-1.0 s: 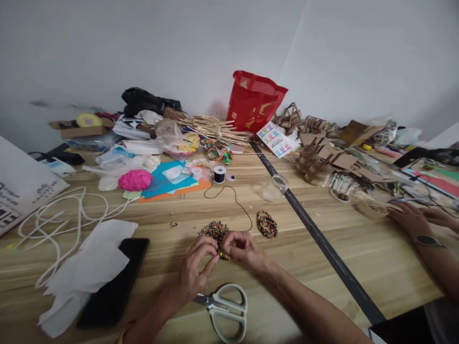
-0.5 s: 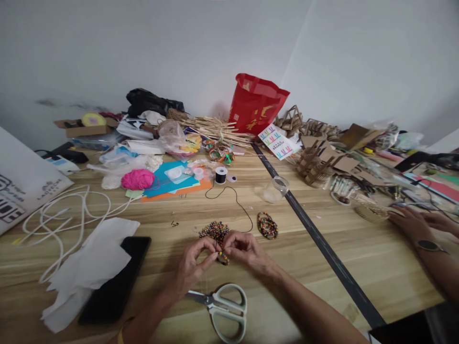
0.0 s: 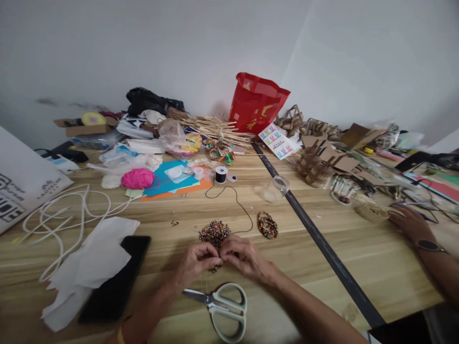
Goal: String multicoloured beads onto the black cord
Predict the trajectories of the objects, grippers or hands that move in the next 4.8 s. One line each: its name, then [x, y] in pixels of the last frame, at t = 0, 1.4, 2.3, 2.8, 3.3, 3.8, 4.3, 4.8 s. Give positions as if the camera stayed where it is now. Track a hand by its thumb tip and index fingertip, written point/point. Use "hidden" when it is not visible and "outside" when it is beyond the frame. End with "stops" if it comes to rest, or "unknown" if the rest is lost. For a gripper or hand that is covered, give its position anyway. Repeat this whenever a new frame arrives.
left hand: [223, 261]/[217, 263] [210, 241]/[206, 243] [215, 254]/[213, 256] [214, 254]/[213, 256] [212, 249]/[209, 254] [210, 258]/[208, 257] [216, 257]/[212, 258] [212, 258]/[217, 260]
right hand: [223, 257]/[222, 262] [224, 261]/[222, 259] [215, 254]/[217, 253] [218, 251]/[219, 255] [218, 250]/[220, 254] [219, 259]/[216, 261] [220, 262]/[215, 262] [218, 265]/[215, 264]

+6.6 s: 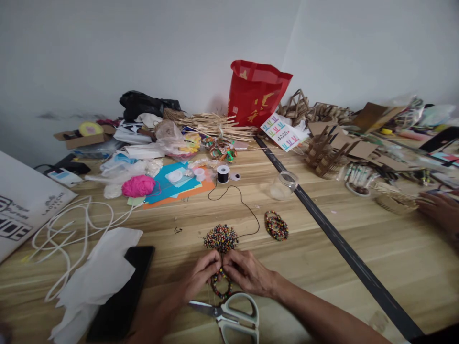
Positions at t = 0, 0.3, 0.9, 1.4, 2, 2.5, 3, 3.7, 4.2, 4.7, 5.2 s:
multicoloured bead bracelet with loose string ends: [221, 282] [220, 283] [220, 280] [221, 280] [222, 279] [222, 276] [220, 273] [222, 271] [223, 266] [223, 264] [225, 267]

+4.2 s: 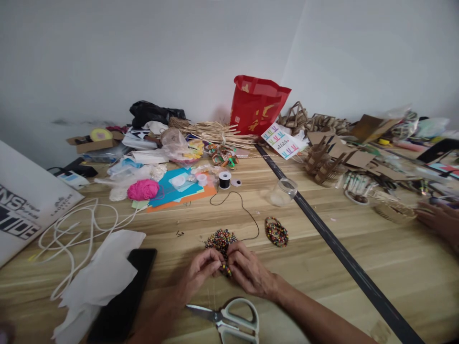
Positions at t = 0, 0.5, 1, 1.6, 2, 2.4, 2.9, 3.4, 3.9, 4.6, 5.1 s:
multicoloured bead bracelet with loose string ends: [224, 269] [224, 267] [227, 271] [224, 270] [223, 268] [225, 271] [225, 273] [227, 276] stops
left hand: [223, 261]/[220, 268] [221, 262]/[217, 269] [225, 270]/[222, 276] [227, 272]/[225, 279] [224, 267]/[222, 273] [225, 266]/[222, 274] [225, 270]/[222, 278] [225, 270]/[223, 279] [222, 272]/[225, 277] stops
right hand: [232, 267]/[230, 270] [231, 269]/[228, 270] [230, 270]/[228, 273] [228, 275]/[227, 278] [227, 272]/[225, 271] [225, 268]/[226, 270] [224, 272]/[226, 274] [226, 274]/[227, 275] [231, 270]/[228, 273] [224, 277]/[228, 273] [223, 277]/[228, 274]

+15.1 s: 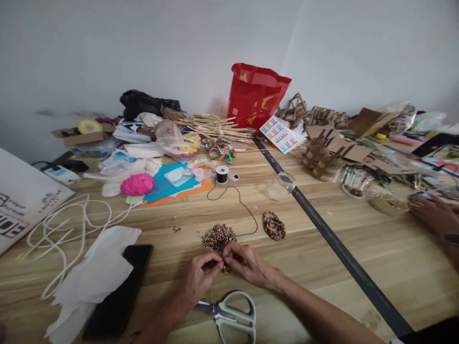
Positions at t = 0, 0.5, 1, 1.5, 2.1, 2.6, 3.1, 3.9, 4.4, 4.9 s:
multicoloured bead bracelet with loose string ends: [225, 268] [224, 265] [224, 264] [219, 259] [221, 264] [221, 264] [218, 264] [224, 267] stops
left hand: [223, 263]/[224, 269] [221, 262]/[220, 268] [221, 262]/[219, 267] [218, 257]/[215, 261] [222, 259]/[221, 257] [218, 261]/[221, 259] [216, 262]/[218, 264] [217, 263]/[222, 263] [220, 263]/[223, 270] [216, 261]/[218, 269]
right hand: [226, 261]/[225, 264] [228, 263]/[225, 265] [231, 266]/[228, 269] [225, 265]/[226, 259] [228, 262]/[226, 264] [226, 263]/[224, 268] [227, 267]/[228, 275] [226, 259]/[225, 264] [225, 261]/[224, 266] [226, 263]/[226, 270]

